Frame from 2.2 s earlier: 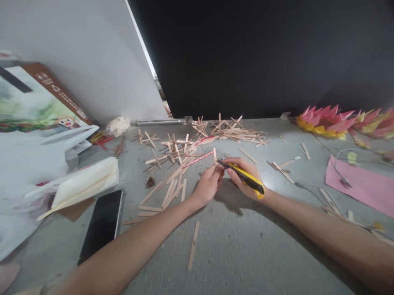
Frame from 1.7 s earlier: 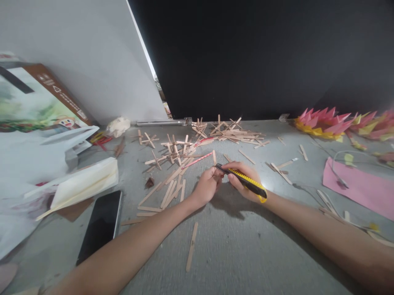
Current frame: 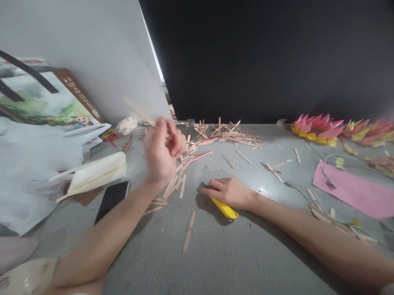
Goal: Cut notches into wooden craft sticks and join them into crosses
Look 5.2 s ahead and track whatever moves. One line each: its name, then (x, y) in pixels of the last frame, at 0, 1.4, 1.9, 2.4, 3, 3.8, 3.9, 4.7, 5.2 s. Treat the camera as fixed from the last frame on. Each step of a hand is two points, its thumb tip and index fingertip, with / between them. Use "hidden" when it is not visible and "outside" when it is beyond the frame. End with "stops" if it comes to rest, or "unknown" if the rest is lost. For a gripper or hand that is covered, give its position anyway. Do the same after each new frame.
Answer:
yellow utility knife: (222, 206) (219, 197) (219, 197) (219, 197) (219, 198) (214, 200) stops
wooden craft stick: (140, 112) (159, 187) (182, 204) (181, 203) (179, 201) (185, 190) stops
wooden craft stick: (189, 231) (189, 231) (190, 220) (186, 216) (181, 211) (192, 204) stops
wooden craft stick: (275, 172) (275, 172) (275, 172) (275, 172) (275, 172) (265, 170) (259, 167) (272, 182) (253, 161)
left hand: (163, 117)/(173, 137) (175, 202)/(160, 220) (182, 234)/(178, 225) unknown
right hand: (214, 194)/(202, 190) (216, 190)/(202, 186) (216, 190)/(202, 186) (216, 190)/(203, 186) (219, 188)/(202, 183) (268, 172)/(269, 173) (264, 169)/(264, 173) (293, 185)/(290, 186) (271, 166)/(270, 156)

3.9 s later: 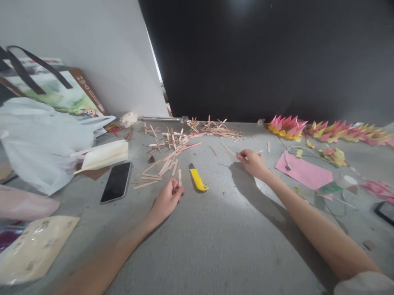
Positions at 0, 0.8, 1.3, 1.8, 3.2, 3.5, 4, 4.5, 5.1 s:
wooden craft stick: (234, 154) (225, 152) (228, 148) (264, 151) stops
right hand: (239, 156)/(239, 159) (240, 155)/(239, 157) (241, 152)/(241, 145) (236, 159)/(238, 149) (222, 177)/(212, 170) (222, 176)/(213, 168) (199, 154)/(196, 146) (201, 152)/(197, 143) (201, 153)/(198, 147)

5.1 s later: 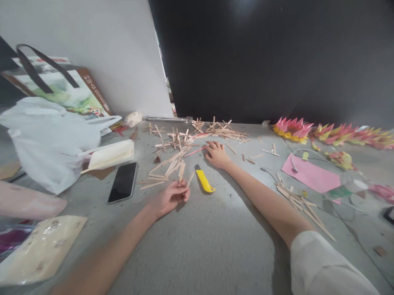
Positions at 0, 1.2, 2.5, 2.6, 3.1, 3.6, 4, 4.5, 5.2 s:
left hand: (189, 189)/(179, 188) (191, 187)/(179, 188) (192, 188)/(179, 189) (196, 191)/(182, 193) (197, 191)/(182, 194) (190, 186)/(177, 188) stops
right hand: (206, 154)/(203, 147) (207, 154)/(203, 147) (207, 154)/(203, 147) (207, 154)/(203, 148) (204, 153)/(200, 152) (189, 151)/(187, 150) (190, 151)/(190, 150) (189, 152)/(187, 150) (193, 152)/(193, 151)

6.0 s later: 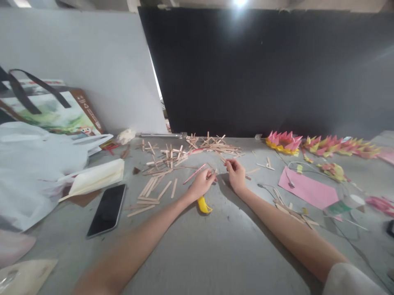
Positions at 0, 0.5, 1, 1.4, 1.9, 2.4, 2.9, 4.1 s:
wooden craft stick: (213, 174) (210, 170) (212, 171) (209, 170) (208, 170) (211, 170) (209, 169) (204, 163)
short wooden craft stick: (222, 161) (213, 163) (212, 163) (211, 163) (210, 164) (210, 169) (207, 171) (220, 164)
left hand: (217, 173)/(212, 180) (211, 174)/(203, 187) (212, 176)/(204, 187) (210, 174)/(201, 185) (208, 174)/(198, 186) (210, 176)/(200, 187) (209, 174)/(204, 186) (208, 170)/(205, 181)
right hand: (228, 162)/(226, 162) (222, 167)/(220, 168) (221, 168)/(219, 169) (219, 170)/(214, 167) (219, 171)/(213, 169) (219, 175)/(214, 175) (216, 176)/(211, 174) (220, 168)/(219, 167)

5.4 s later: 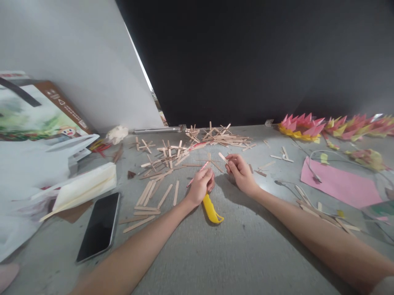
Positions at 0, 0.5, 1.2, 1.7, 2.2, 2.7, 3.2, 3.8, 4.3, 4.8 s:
wooden craft stick: (209, 161) (213, 161) (215, 162) stops
short wooden craft stick: (223, 158) (221, 161) (224, 165) (227, 166) (227, 169) (224, 168) stops
left hand: (214, 168)/(211, 181) (216, 170)/(213, 184) (216, 172)/(212, 185) (218, 173)/(213, 186) (221, 176)/(214, 188) (222, 176)/(215, 189) (222, 177)/(216, 190) (222, 177)/(214, 188) (222, 179)/(213, 190) (221, 175)/(222, 179)
right hand: (229, 161)/(226, 161) (226, 162)/(225, 165) (229, 164)/(224, 167) (228, 163)/(226, 170) stops

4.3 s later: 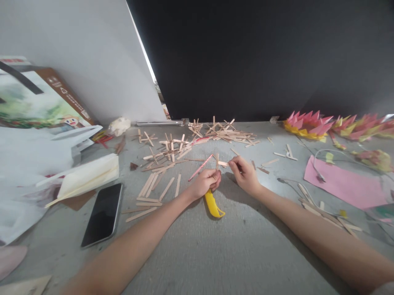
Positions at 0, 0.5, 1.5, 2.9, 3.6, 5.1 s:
wooden craft stick: (217, 162) (219, 160) (219, 160) (219, 159) (220, 165) (224, 170)
short wooden craft stick: (223, 164) (225, 161) (227, 159) (222, 166) (228, 160) (230, 169)
left hand: (224, 174)/(214, 184) (223, 170)/(224, 174) (220, 166)/(213, 153) (217, 165)/(212, 157) (224, 171)/(222, 155) (221, 167)/(222, 171)
right hand: (231, 164)/(231, 169) (231, 161)/(230, 167) (230, 162)/(228, 164) (224, 170)/(219, 166) (227, 166)/(226, 168) (228, 166)/(229, 169)

